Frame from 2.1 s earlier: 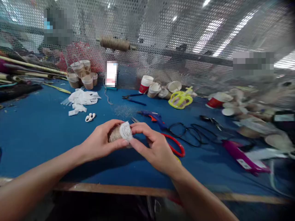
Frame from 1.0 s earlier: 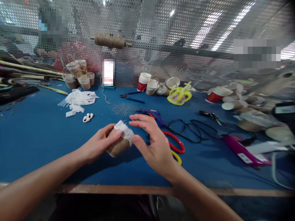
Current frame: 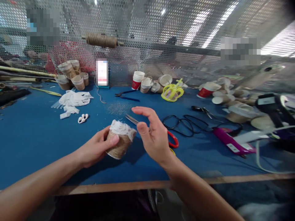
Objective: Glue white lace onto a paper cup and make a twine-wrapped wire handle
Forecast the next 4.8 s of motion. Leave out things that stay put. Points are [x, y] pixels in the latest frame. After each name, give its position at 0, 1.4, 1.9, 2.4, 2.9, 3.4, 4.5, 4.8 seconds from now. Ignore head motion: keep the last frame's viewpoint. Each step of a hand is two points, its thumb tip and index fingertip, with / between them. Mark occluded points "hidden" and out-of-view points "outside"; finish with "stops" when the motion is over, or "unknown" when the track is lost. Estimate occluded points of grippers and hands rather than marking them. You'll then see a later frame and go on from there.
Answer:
twine-wrapped paper cup with white lace: [120, 139] [116, 129] [115, 130] [111, 120] [112, 124] [112, 127] [110, 124] [111, 125]
blue hot glue gun: [148, 112] [148, 112] [148, 112] [148, 112] [151, 101] [147, 107] [151, 117] [149, 119]
left hand: [122, 135]/[127, 128] [123, 139]/[115, 118] [123, 141]/[116, 122] [120, 131]/[115, 116] [119, 128]/[116, 116] [117, 124]/[116, 123] [117, 138]/[109, 111] [116, 139]/[110, 111]
right hand: [134, 123]/[132, 113] [113, 140]/[120, 115] [116, 137]/[116, 120] [151, 104]/[154, 113] [148, 109]/[149, 109] [135, 118]/[134, 121] [140, 126]/[142, 128] [139, 127]/[141, 130]

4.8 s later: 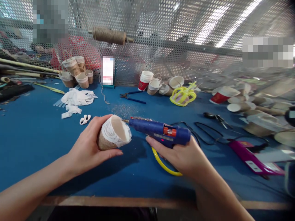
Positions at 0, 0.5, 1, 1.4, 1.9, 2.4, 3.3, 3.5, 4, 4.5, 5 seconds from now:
twine-wrapped paper cup with white lace: [114, 133] [113, 131] [111, 130] [110, 128] [109, 126] [108, 124] [112, 130] stops
blue hot glue gun: [161, 133] [162, 133] [162, 133] [163, 133] [164, 135] [165, 138] [157, 123] [158, 123] [160, 128] [164, 124] [159, 130]
left hand: [119, 150]/[114, 117] [120, 147]/[114, 115] [119, 144]/[111, 113] [117, 142]/[109, 112] [116, 140]/[107, 109] [114, 136]/[105, 108] [116, 145]/[114, 118] [117, 144]/[114, 118] [119, 145]/[115, 119] [114, 140]/[112, 116] [117, 141]/[112, 118]
right hand: [146, 138]/[148, 140] [147, 139]/[150, 140] [147, 138]/[148, 139] [147, 139]/[147, 140] [148, 141]/[150, 143] [149, 143]/[150, 144] [147, 128]/[147, 139] [147, 128]/[145, 139] [146, 134]/[147, 142] [150, 129]/[150, 139] [145, 137]/[153, 143]

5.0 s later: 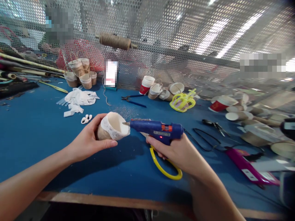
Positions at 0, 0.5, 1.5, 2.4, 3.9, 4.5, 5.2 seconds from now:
blue hot glue gun: [158, 130] [158, 129] [159, 124] [157, 131] [153, 130] [157, 129] [156, 132]
left hand: [117, 140]/[113, 118] [117, 144]/[114, 120] [118, 143]/[110, 118] [119, 145]/[113, 121] [117, 137]/[106, 118] [117, 144]/[111, 123] [117, 145]/[110, 123]
right hand: [145, 138]/[151, 145] [146, 138]/[151, 146] [146, 131]/[144, 139] [143, 139]/[154, 150] [139, 134]/[141, 144] [142, 134]/[145, 143] [143, 137]/[143, 138]

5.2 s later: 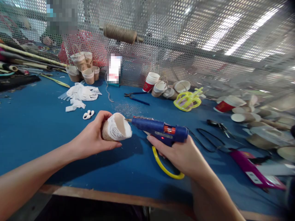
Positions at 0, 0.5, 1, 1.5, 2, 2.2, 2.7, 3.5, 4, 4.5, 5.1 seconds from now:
twine-wrapped paper cup with white lace: [116, 128] [116, 128] [116, 128] [116, 128] [116, 129] [116, 129] [116, 126] [114, 125] [113, 122] [112, 121] [114, 122]
blue hot glue gun: [161, 131] [161, 131] [165, 131] [163, 129] [162, 131] [165, 130] [171, 126] [164, 130] [165, 130] [166, 131] [170, 123]
left hand: [120, 142]/[113, 120] [120, 142]/[114, 119] [120, 143]/[115, 120] [120, 145]/[117, 121] [119, 145]/[117, 120] [119, 145]/[116, 120] [120, 141]/[119, 114] [121, 138]/[113, 116] [119, 136]/[111, 114] [118, 134]/[109, 112] [122, 138]/[115, 114]
right hand: [147, 135]/[147, 136] [147, 134]/[148, 136] [149, 137]/[151, 140] [149, 137]/[163, 149] [150, 139]/[163, 152] [151, 138]/[163, 150] [155, 132]/[156, 140] [147, 134]/[156, 145] [148, 135]/[158, 144] [148, 136]/[158, 144] [153, 128]/[154, 140]

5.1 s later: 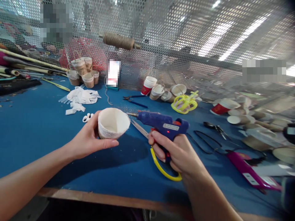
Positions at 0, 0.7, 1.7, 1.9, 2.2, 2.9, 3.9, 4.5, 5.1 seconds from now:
twine-wrapped paper cup with white lace: [113, 125] [115, 128] [112, 126] [113, 126] [112, 126] [116, 138] [114, 135] [114, 128] [111, 123]
blue hot glue gun: [165, 125] [165, 132] [165, 124] [161, 125] [161, 129] [163, 133] [161, 137] [170, 123] [159, 113]
left hand: [120, 140]/[114, 116] [119, 145]/[116, 120] [118, 142]/[112, 118] [119, 142]/[112, 118] [119, 142]/[111, 118] [117, 157]/[121, 130] [114, 151]/[119, 127] [114, 131]/[119, 119] [114, 137]/[116, 116]
right hand: [150, 130]/[151, 142] [147, 137]/[160, 151] [151, 130]/[152, 141] [148, 132]/[148, 141] [145, 135]/[147, 145] [148, 140]/[154, 147] [149, 147]/[164, 158] [159, 131]/[154, 135] [150, 119]/[145, 126]

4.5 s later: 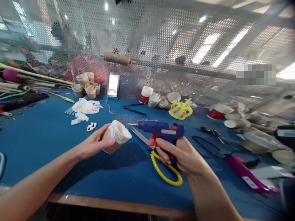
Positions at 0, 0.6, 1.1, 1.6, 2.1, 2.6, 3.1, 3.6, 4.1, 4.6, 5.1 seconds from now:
twine-wrapped paper cup with white lace: [116, 136] [113, 132] [113, 129] [117, 124] [115, 124] [115, 125] [116, 126] [115, 126] [114, 125] [112, 123] [112, 122]
blue hot glue gun: [163, 130] [153, 122] [150, 127] [159, 118] [159, 124] [157, 132] [154, 130] [154, 130] [154, 130] [154, 132] [154, 133]
left hand: [116, 139]/[120, 128] [117, 143]/[117, 125] [118, 142]/[115, 120] [125, 124]/[121, 116] [120, 131]/[113, 115] [119, 134]/[113, 114] [120, 135]/[114, 115] [119, 134]/[114, 115] [119, 133]/[113, 114] [118, 132]/[111, 112] [117, 130]/[109, 112]
right hand: [154, 137]/[151, 141] [145, 128]/[142, 133] [141, 131]/[139, 137] [148, 121]/[144, 127] [148, 127]/[145, 132] [146, 136]/[145, 135] [143, 135]/[144, 135] [143, 135]/[144, 134] [143, 135]/[145, 135] [144, 137]/[145, 138] [144, 138]/[146, 140]

